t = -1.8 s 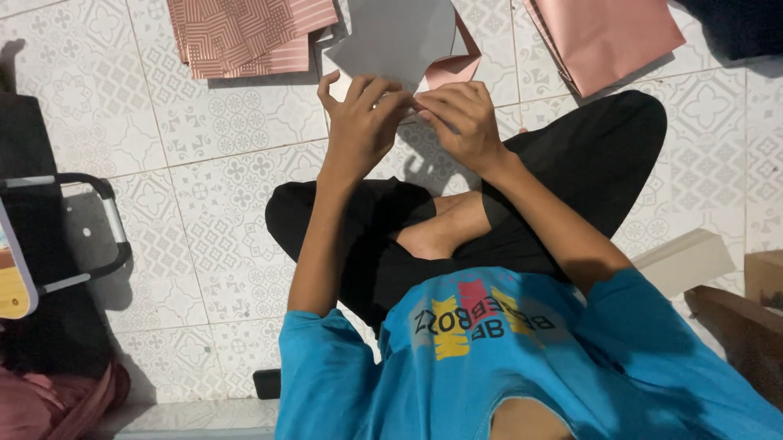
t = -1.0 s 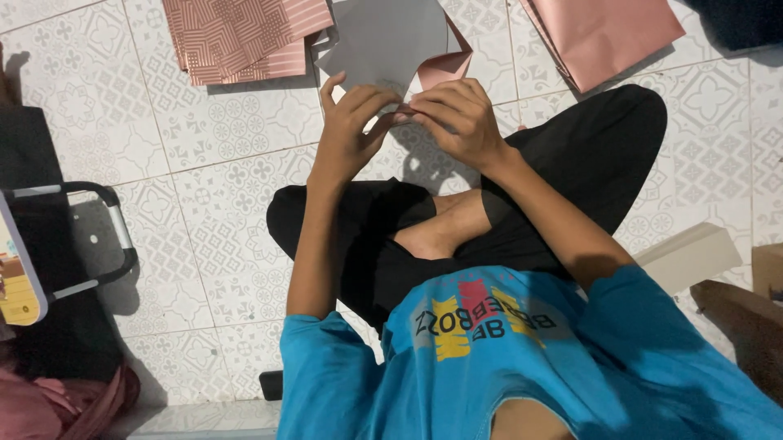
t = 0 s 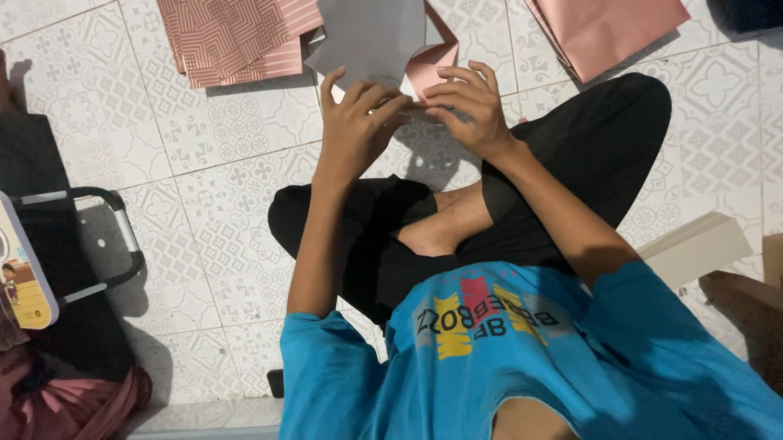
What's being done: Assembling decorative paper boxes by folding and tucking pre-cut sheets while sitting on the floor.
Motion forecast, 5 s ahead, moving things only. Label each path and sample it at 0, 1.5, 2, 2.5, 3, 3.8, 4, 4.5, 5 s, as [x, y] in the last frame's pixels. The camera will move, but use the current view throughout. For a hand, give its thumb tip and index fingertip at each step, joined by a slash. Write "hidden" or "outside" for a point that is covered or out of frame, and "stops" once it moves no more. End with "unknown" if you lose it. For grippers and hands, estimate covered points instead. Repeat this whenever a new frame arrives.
pink patterned paper bag with white inside: [382, 51] [382, 55] [377, 59] [375, 68] [422, 47] [433, 57] [435, 57] [424, 54] [420, 50]
left hand: [406, 113]/[408, 98] [407, 109]/[405, 107] [403, 106]/[402, 115] [402, 103]/[392, 117] [415, 122]/[430, 105] [433, 144]/[409, 123] [422, 130]/[412, 116] [426, 120]/[418, 107] [424, 120]/[424, 118]
right hand: [427, 112]/[426, 106] [436, 108]/[429, 105] [416, 110]/[412, 111] [411, 117]/[442, 115] [427, 134]/[445, 133] [454, 112]/[440, 105] [449, 118]/[431, 105] [431, 109]/[427, 100] [434, 108]/[430, 101]

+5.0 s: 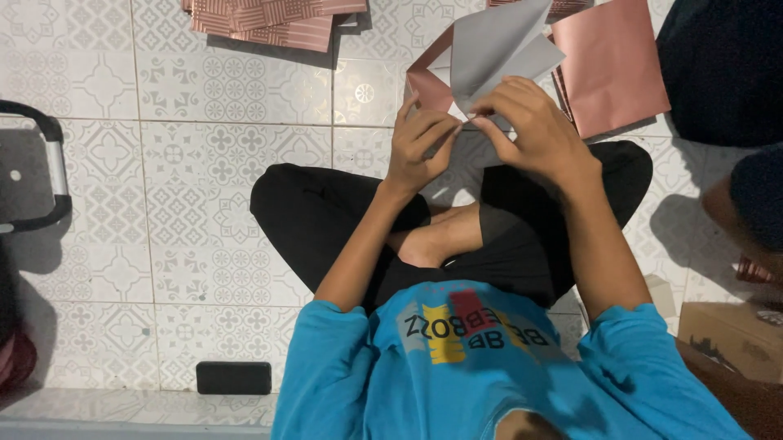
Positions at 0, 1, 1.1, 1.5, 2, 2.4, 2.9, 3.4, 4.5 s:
pink patterned paper bag with white inside: [480, 64] [481, 79] [478, 67] [484, 69] [485, 74] [448, 115] [463, 89] [483, 91] [478, 98]
left hand: [454, 130]/[459, 129] [448, 123]/[438, 125] [448, 127]/[441, 126] [448, 127]/[455, 129] [439, 130]/[451, 127] [375, 111]/[384, 85] [454, 153]/[465, 133] [451, 148]/[460, 132] [434, 129]/[463, 109]
right hand: [480, 122]/[480, 115] [478, 119]/[480, 120] [480, 121]/[483, 122] [469, 123]/[469, 117] [466, 117]/[489, 132] [529, 130]/[508, 114] [477, 142]/[481, 145] [495, 155]/[459, 123] [520, 129]/[510, 101]

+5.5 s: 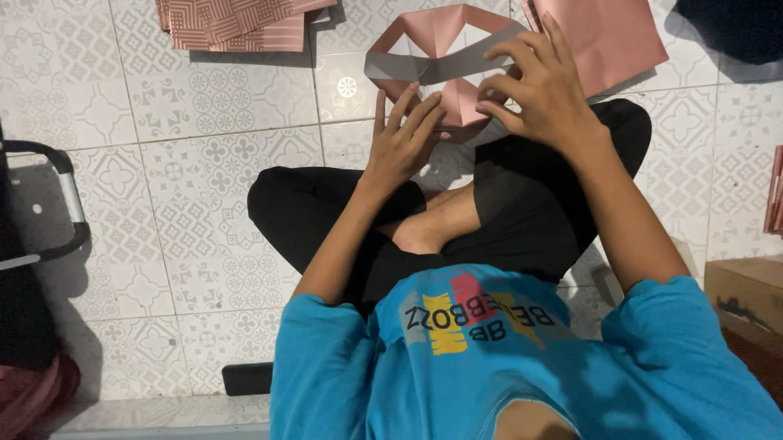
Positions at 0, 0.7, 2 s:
right hand: [480, 99]/[489, 89] [471, 117]/[473, 106] [475, 112]/[471, 112]

